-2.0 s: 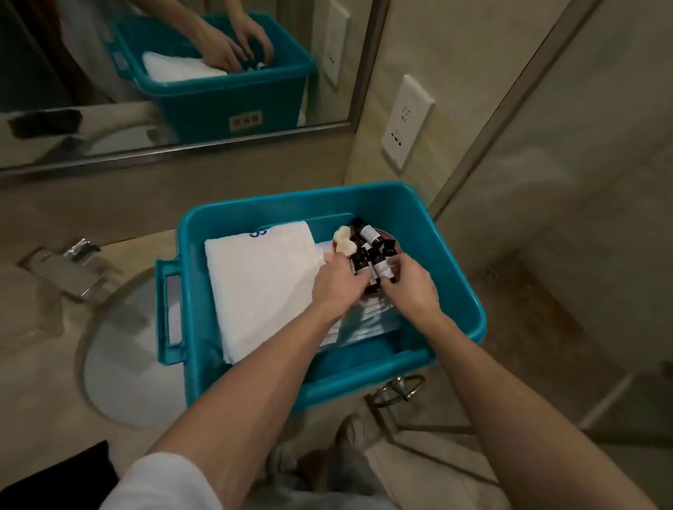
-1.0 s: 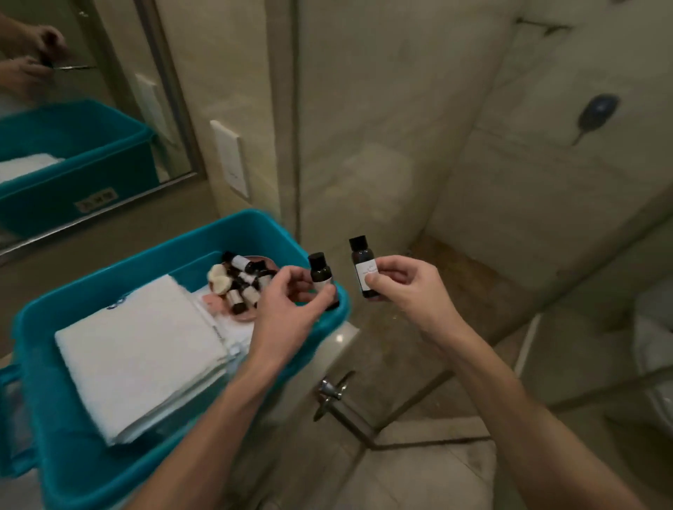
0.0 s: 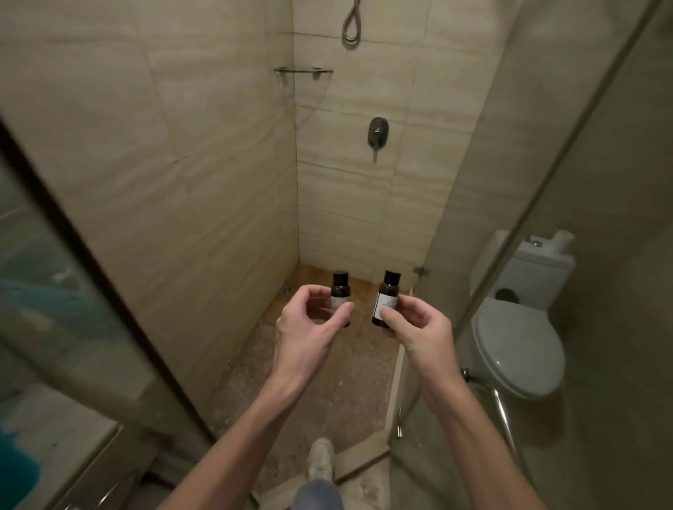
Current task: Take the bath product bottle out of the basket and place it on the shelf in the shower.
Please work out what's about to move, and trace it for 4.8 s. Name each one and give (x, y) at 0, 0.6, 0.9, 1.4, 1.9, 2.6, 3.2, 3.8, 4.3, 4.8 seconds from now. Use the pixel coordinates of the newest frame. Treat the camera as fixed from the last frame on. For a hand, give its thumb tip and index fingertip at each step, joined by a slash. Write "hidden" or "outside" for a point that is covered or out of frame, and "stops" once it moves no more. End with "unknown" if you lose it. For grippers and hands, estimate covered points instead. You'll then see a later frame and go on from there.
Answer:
small dark bottle with beige label: (341, 298) (325, 137) (313, 106) (314, 81) (302, 57) (299, 59) (299, 58) (298, 56) (300, 54) hidden
small dark bottle with white label: (386, 300) (366, 130) (354, 95) (348, 73) (328, 61) (308, 56) (306, 57) (306, 56) (306, 55) hidden
left hand: (353, 304)/(335, 293) (333, 139)/(323, 136) (321, 105)/(311, 105) (321, 82)/(312, 81) (307, 59)/(301, 56) (302, 61)/(298, 58) (300, 61)/(295, 57) (298, 60)/(294, 58) (318, 105)/(318, 104) (319, 197)/(319, 199)
right hand: (383, 310)/(383, 299) (364, 144)/(368, 136) (351, 107)/(355, 102) (345, 82)/(348, 77) (326, 68)/(328, 64) (305, 62)/(308, 59) (303, 63)/(306, 61) (305, 62)/(308, 62) (335, 108)/(334, 108) (356, 207)/(358, 210)

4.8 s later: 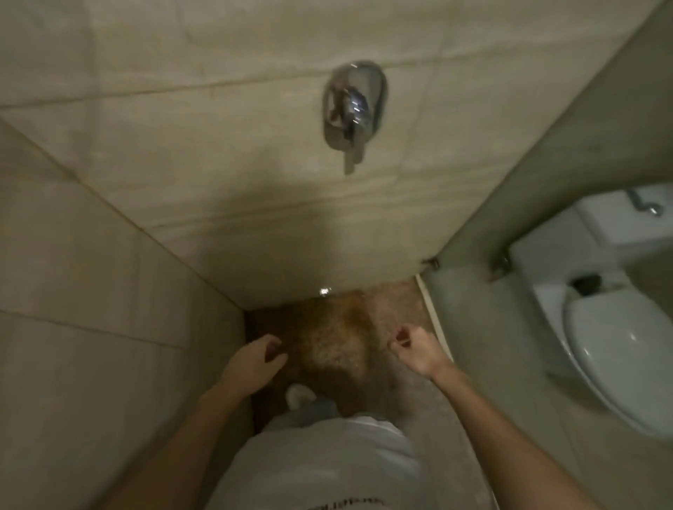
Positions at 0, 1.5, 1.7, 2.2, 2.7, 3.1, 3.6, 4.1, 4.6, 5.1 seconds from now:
left hand: (285, 356)/(280, 344) outside outside outside outside unknown
right hand: (388, 345)/(391, 341) outside outside outside outside unknown

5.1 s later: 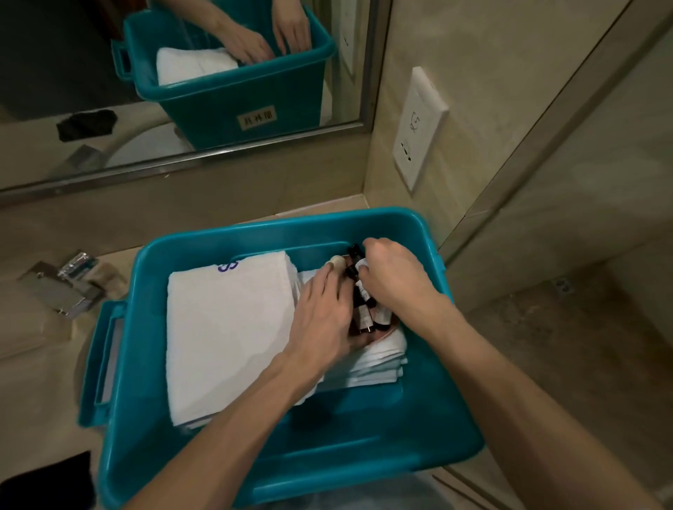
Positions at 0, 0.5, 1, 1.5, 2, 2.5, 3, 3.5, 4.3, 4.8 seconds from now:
small dark bottle with beige label: (363, 313) (355, 314) (335, 348) outside outside outside outside outside outside outside
small dark bottle with white label: (360, 263) (360, 260) (387, 337) outside outside outside outside outside outside outside
left hand: (388, 325)/(350, 275) (368, 339)/(349, 280) (332, 406)/(326, 322) outside outside outside outside outside outside outside
right hand: (369, 264)/(371, 264) (354, 269)/(372, 267) (361, 362)/(371, 334) outside outside outside outside outside outside outside

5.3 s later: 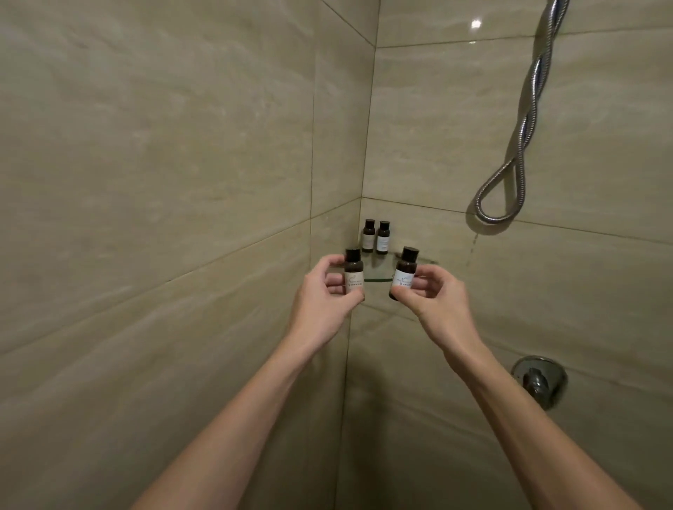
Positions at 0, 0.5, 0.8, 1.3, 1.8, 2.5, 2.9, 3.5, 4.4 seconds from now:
small dark bottle with beige label: (353, 274) (370, 238) (368, 242) (368, 240) (373, 237) hidden hidden hidden hidden
small dark bottle with white label: (404, 274) (393, 240) (386, 242) (383, 241) (385, 241) hidden hidden hidden hidden
left hand: (361, 291)/(351, 261) (376, 250)/(369, 227) (370, 252)/(367, 235) (371, 249)/(366, 232) (370, 251)/(359, 232) outside/(363, 502) outside outside unknown
right hand: (393, 292)/(403, 275) (385, 252)/(393, 238) (382, 246)/(390, 237) (379, 244)/(387, 245) (396, 243)/(399, 242) outside outside unknown

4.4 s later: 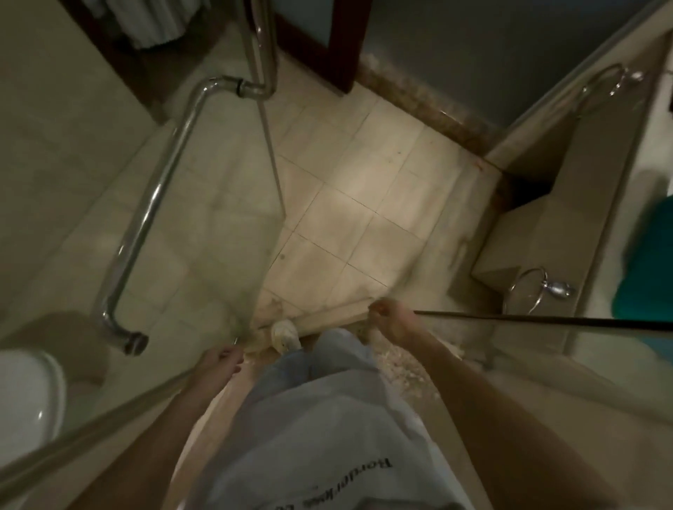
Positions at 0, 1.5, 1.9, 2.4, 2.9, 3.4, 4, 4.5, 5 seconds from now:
left hand: (239, 354)/(243, 358) (438, 135)/(432, 142) (672, 111)/outside outside outside outside outside outside outside
right hand: (372, 315)/(371, 314) (518, 242)/(511, 245) (598, 246)/(596, 246) outside outside outside outside outside outside

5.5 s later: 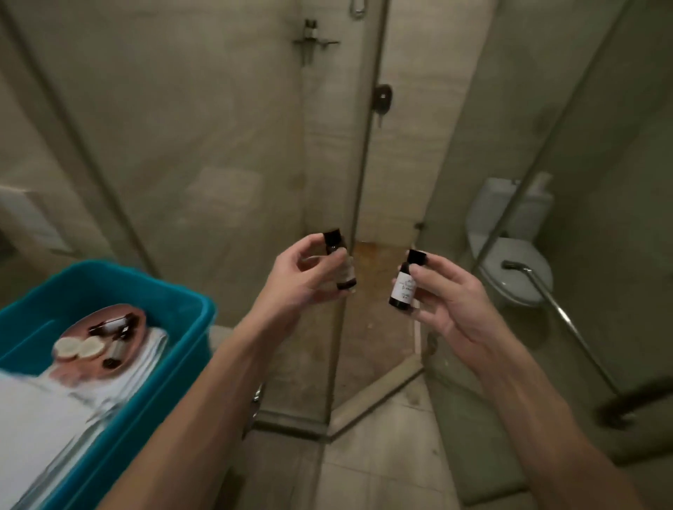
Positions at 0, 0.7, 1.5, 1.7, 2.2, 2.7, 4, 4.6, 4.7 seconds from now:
small dark bottle with beige label: (340, 260) (489, 207) (401, 104) (372, 100) (335, 56) (320, 40) (306, 35) stops
small dark bottle with white label: (407, 280) (543, 204) (422, 106) (394, 94) (359, 44) (346, 34) (316, 30) stops
left hand: (343, 254)/(343, 245) (514, 190)/(504, 192) (411, 88)/(407, 89) (383, 82)/(377, 86) (344, 40)/(342, 41) (326, 26)/(323, 29) (306, 27)/(307, 23) (309, 35)/(304, 27) (309, 36)/(304, 28)
right hand: (411, 274)/(408, 261) (554, 190)/(547, 190) (425, 96)/(423, 96) (396, 84)/(394, 84) (360, 36)/(360, 33) (346, 27)/(345, 26) (314, 25)/(316, 22) (313, 36)/(317, 31) (313, 37)/(315, 34)

